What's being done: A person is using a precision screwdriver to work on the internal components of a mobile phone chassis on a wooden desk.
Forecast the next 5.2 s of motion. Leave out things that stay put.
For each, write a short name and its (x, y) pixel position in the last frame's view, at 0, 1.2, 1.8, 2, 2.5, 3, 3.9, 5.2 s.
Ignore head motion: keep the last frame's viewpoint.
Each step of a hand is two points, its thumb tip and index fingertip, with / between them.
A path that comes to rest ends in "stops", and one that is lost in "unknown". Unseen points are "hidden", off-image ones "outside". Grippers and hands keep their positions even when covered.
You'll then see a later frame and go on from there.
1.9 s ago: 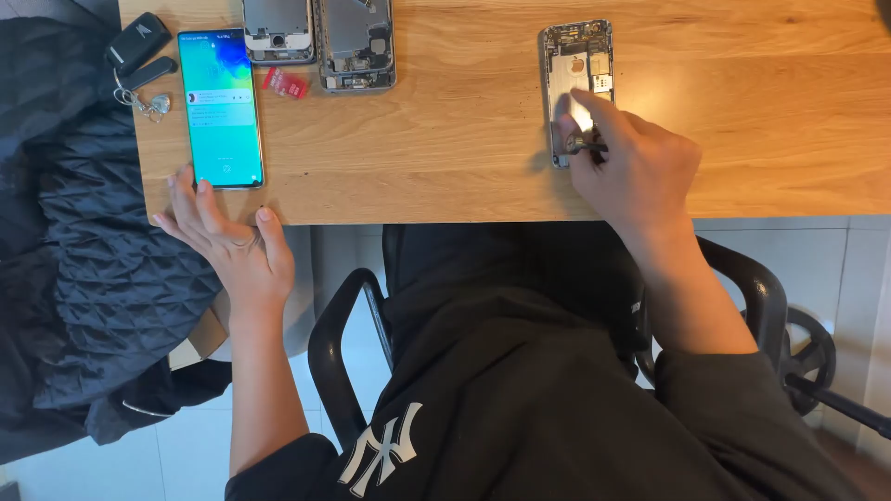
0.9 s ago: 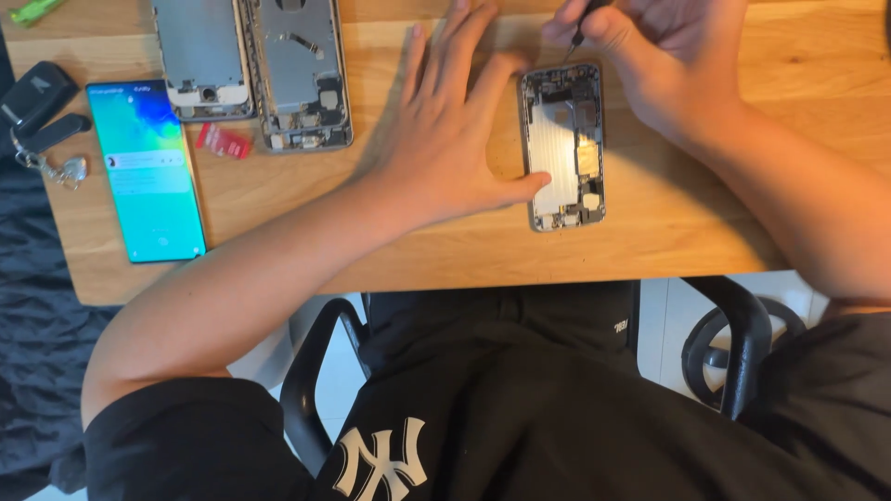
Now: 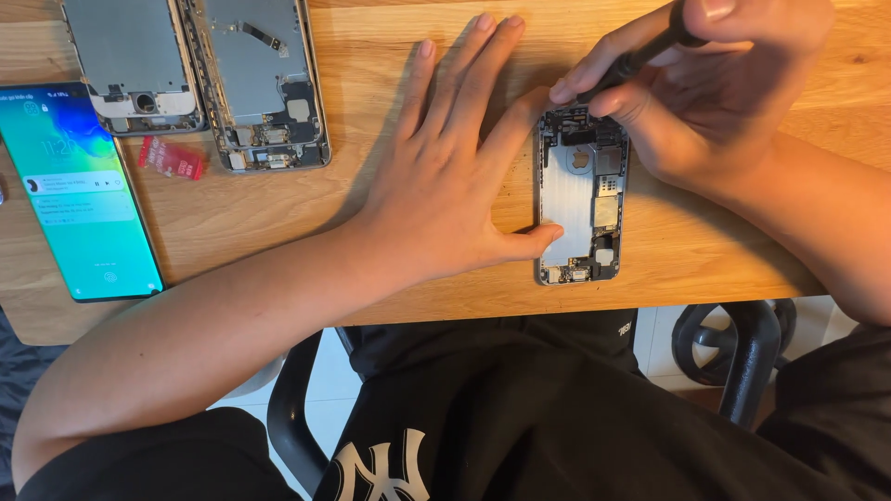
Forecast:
black precision screwdriver: (635, 60) (628, 94) (626, 108) (629, 127) (626, 134) (627, 122) (629, 89) (640, 79)
left hand: (556, 232)/(541, 99) (560, 239)/(548, 106) (561, 239)/(542, 115) (559, 244)/(559, 108) (563, 243)/(546, 111) (564, 239)/(556, 101) (562, 229)/(545, 109) (559, 232)/(537, 127)
right hand: (598, 81)/(703, 15) (583, 124)/(697, 43) (605, 123)/(685, 77) (578, 167)/(694, 114) (613, 146)/(642, 143) (579, 172)/(692, 107) (602, 121)/(687, 57) (602, 111)/(679, 18)

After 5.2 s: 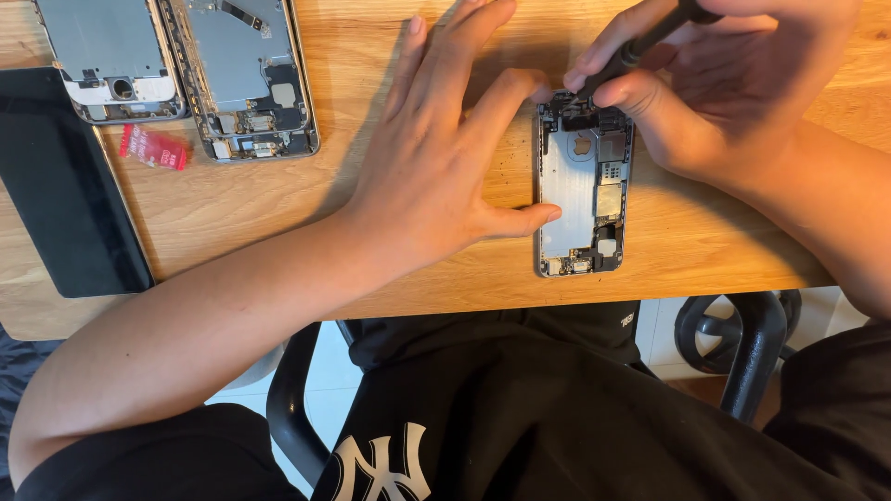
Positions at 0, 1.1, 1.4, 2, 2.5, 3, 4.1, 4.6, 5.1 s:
black precision screwdriver: (640, 46) (637, 86) (642, 79) (653, 33) (639, 47) (638, 52) (667, 62) (649, 54) (652, 76)
left hand: (557, 215)/(532, 103) (558, 216)/(533, 98) (556, 211)/(537, 100) (559, 211)/(534, 95) (557, 187)/(542, 97) (558, 188)/(539, 96) (560, 137)/(547, 132) (564, 171)/(546, 141) (560, 212)/(541, 86)
right hand: (601, 84)/outside (631, 104)/(696, 70) (612, 122)/(702, 55) (620, 75)/outside (603, 87)/(712, 22) (598, 89)/outside (629, 87)/outside (612, 91)/outside (612, 118)/(714, 39)

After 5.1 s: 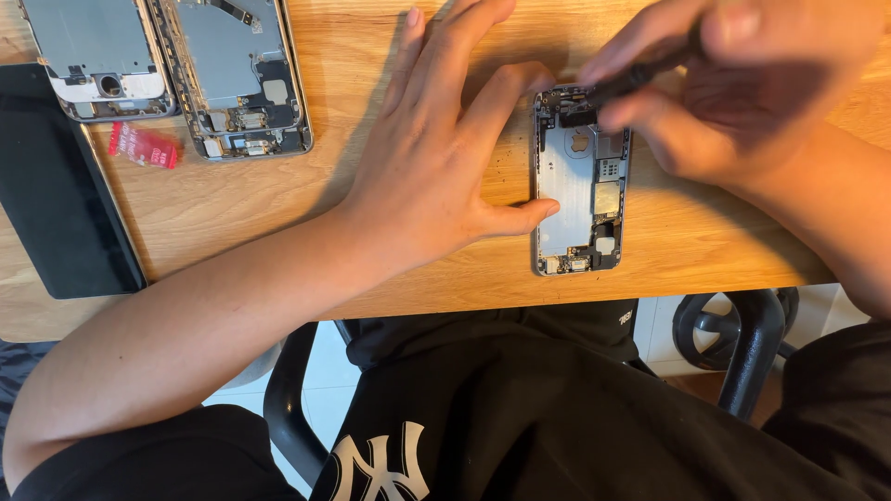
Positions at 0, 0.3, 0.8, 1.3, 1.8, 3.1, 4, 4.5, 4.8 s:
black precision screwdriver: (651, 70) (658, 89) (663, 75) (664, 77) (648, 55) (696, 26) (687, 61) (687, 51) (685, 44)
left hand: (558, 209)/(539, 81) (556, 209)/(539, 76) (554, 206)/(543, 82) (555, 208)/(541, 80) (556, 206)/(540, 79) (563, 199)/(558, 98) (564, 216)/(559, 81) stops
right hand: (611, 114)/(716, 30) (613, 139)/(726, 67) (653, 80)/(717, 46) (639, 85)/(708, 58) (612, 103)/outside (663, 58)/outside (657, 63)/(761, 32) (648, 84)/(761, 18) (658, 72)/(771, 10)

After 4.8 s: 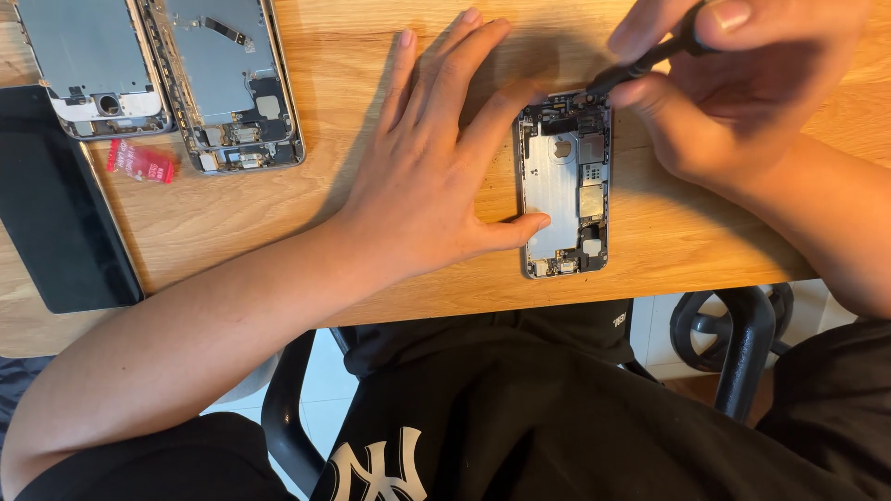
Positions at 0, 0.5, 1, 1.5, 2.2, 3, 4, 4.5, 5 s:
black precision screwdriver: (651, 57) (649, 44) (672, 70) (691, 42) (693, 62) (671, 50) (660, 65) (692, 33) (680, 56)
left hand: (545, 222)/(534, 94) (545, 219)/(534, 93) (557, 152)/(542, 148) (540, 180)/(536, 157) (544, 231)/(544, 109) (541, 229)/(540, 109) (544, 224)/(559, 108) (535, 216)/(549, 94) (535, 214)/(552, 93)
right hand: (630, 82)/(725, 25) (611, 79)/outside (632, 104)/outside (649, 59)/outside (675, 102)/(775, 38) (615, 97)/outside (616, 102)/(724, 10) (659, 56)/outside (625, 94)/(696, 45)

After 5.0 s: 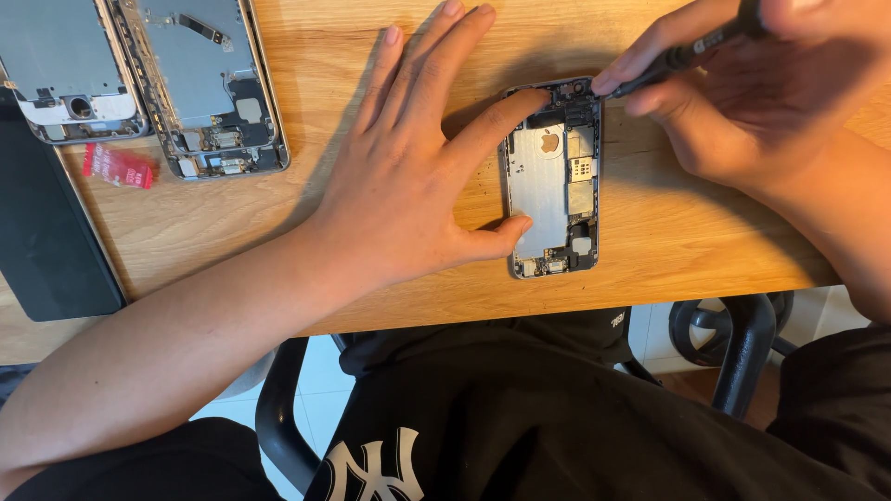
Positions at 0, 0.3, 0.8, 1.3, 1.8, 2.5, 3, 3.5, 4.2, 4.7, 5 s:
black precision screwdriver: (682, 54) (691, 73) (692, 74) (680, 44) (665, 76) (704, 135) (682, 156) (672, 198) (671, 190) stops
left hand: (528, 219)/(545, 92) (528, 223)/(547, 93) (529, 220)/(550, 92) (525, 217)/(543, 93) (557, 164)/(540, 153) (527, 167)/(521, 168) (549, 262)/(571, 107) (547, 256)/(572, 107) (546, 274)/(571, 107) stops
right hand: (623, 94)/(700, 43) (680, 76)/(768, 59) (677, 80)/(767, 44) (644, 79)/(767, 5) (625, 107)/outside (670, 154)/(818, 76) (638, 187)/(715, 133) (650, 212)/(720, 225) (650, 210)/(731, 202) (668, 177)/(741, 188) (666, 185)/(723, 197)

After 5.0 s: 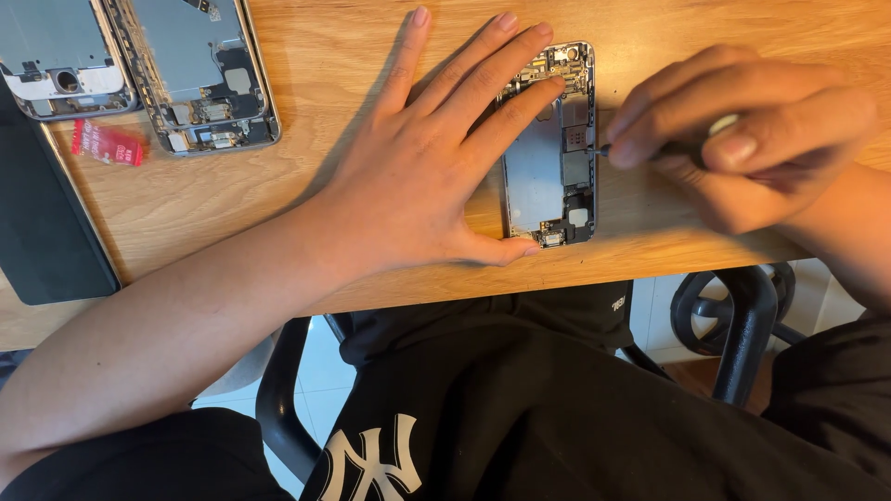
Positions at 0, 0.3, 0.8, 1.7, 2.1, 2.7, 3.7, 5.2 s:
black precision screwdriver: (664, 146) (663, 146) (686, 93) (659, 150) (660, 155) (692, 89) (635, 181) (627, 188)
left hand: (539, 252)/(562, 72) (538, 252)/(561, 75) (552, 217)/(548, 97) (546, 228)/(563, 125) (545, 228)/(564, 124) (555, 206)/(565, 133) (515, 125)/(493, 141) (531, 257)/(573, 138)
right hand: (656, 151)/(711, 153) (651, 164)/(708, 151) (636, 119)/(789, 13) (651, 166)/(703, 158) (639, 179)/(710, 165) (640, 130)/(613, 114) (601, 207)/(668, 176) (629, 209)/(655, 195)

